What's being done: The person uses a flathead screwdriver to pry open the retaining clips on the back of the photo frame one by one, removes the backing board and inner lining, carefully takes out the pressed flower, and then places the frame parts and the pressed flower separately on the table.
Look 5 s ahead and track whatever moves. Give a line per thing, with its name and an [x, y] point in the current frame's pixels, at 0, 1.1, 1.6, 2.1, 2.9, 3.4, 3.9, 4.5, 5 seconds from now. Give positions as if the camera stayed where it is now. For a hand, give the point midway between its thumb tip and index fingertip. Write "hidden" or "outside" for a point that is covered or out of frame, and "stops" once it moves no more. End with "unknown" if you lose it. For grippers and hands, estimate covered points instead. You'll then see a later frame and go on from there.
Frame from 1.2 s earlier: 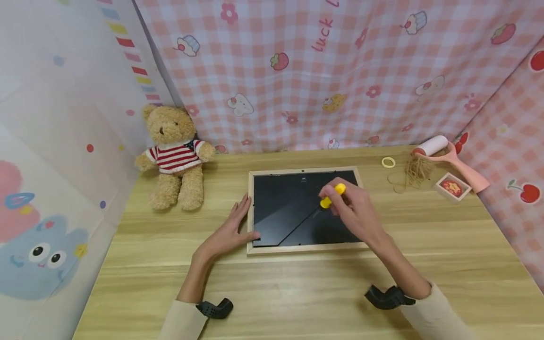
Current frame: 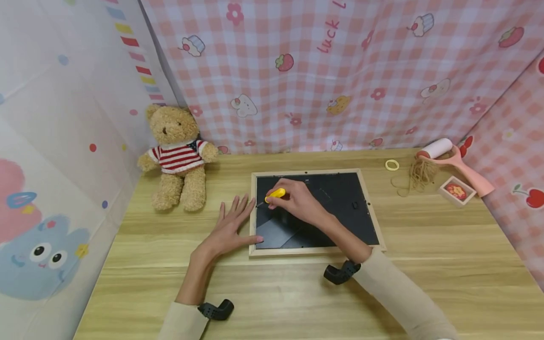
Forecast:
yellow-handled screwdriver: [270, 197] [262, 194] [262, 192] [252, 190] hidden hidden hidden [485, 242] [485, 242]
left hand: [259, 216] [259, 215] [259, 215] [258, 215] [258, 215] [258, 215] [258, 215] [252, 198] [249, 178]
right hand: [266, 198] [256, 199] [258, 194] [249, 195] unknown

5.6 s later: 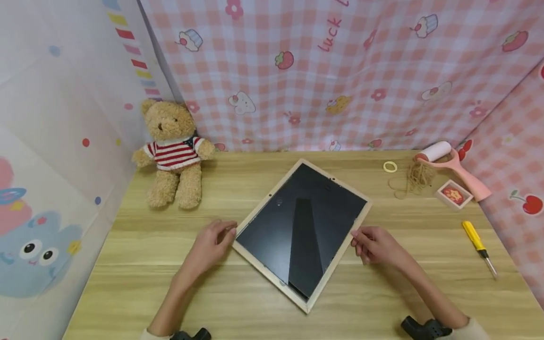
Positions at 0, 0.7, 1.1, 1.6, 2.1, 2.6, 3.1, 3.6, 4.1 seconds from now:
black backing board with stand: [303, 230] [301, 225] [300, 225] [301, 225] [302, 225] [301, 223] [302, 221] [304, 219] [312, 213]
left hand: [238, 223] [252, 246] [254, 225] [259, 208] [260, 210] [257, 212] [260, 216] [261, 215] [268, 207]
right hand: [346, 237] [337, 204] [315, 209] [301, 212] [302, 211] [302, 210] [307, 207] [336, 207] [350, 201]

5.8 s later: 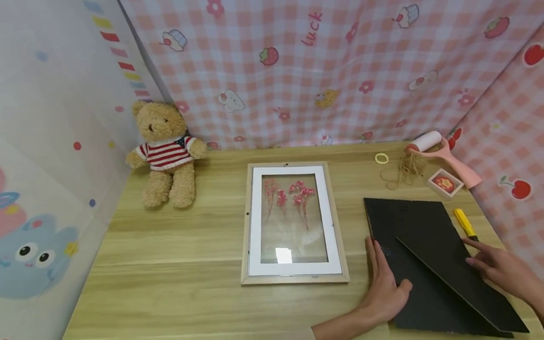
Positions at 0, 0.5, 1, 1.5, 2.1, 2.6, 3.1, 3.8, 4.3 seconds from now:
left hand: [386, 253] [396, 258] [371, 234] [268, 203] [254, 216] stops

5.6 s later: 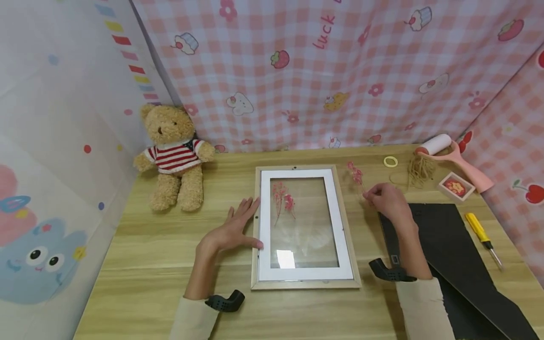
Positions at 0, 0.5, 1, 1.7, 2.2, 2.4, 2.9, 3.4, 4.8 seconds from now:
large pink pressed flower sprig: [356, 177] [369, 165] [372, 158] stops
small pink pressed flower sprig: [290, 205] [290, 205] [290, 205] [290, 205] [290, 205] [290, 205] [290, 205] [287, 204] [302, 194]
right hand: [360, 196] [376, 184] [376, 177] [376, 179] [341, 183] [324, 191] [298, 207] [294, 213] [307, 203]

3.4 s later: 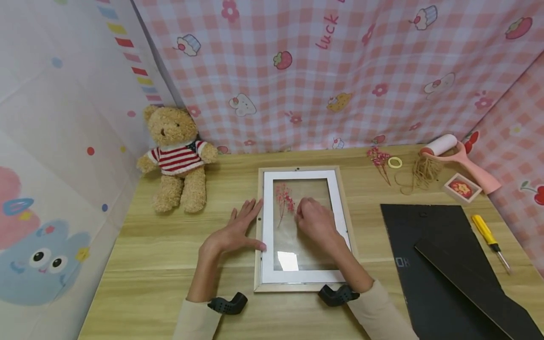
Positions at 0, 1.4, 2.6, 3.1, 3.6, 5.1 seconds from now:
small pink pressed flower sprig: [290, 205] [305, 195] [333, 183] [358, 176] [366, 168] [368, 166]
right hand: [297, 215] [310, 204] [336, 194] [358, 186] [370, 179] [293, 206]

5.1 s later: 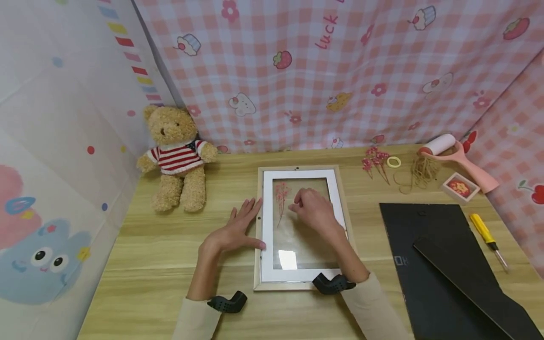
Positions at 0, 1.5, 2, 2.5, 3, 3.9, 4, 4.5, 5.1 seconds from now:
pale pink pressed flower sprig: [280, 195] [274, 199] [283, 193] [306, 177] [338, 173] [356, 159] stops
right hand: [293, 205] [295, 216] [297, 209] [317, 199] [345, 192] [362, 175] [363, 175] [363, 172] [355, 190]

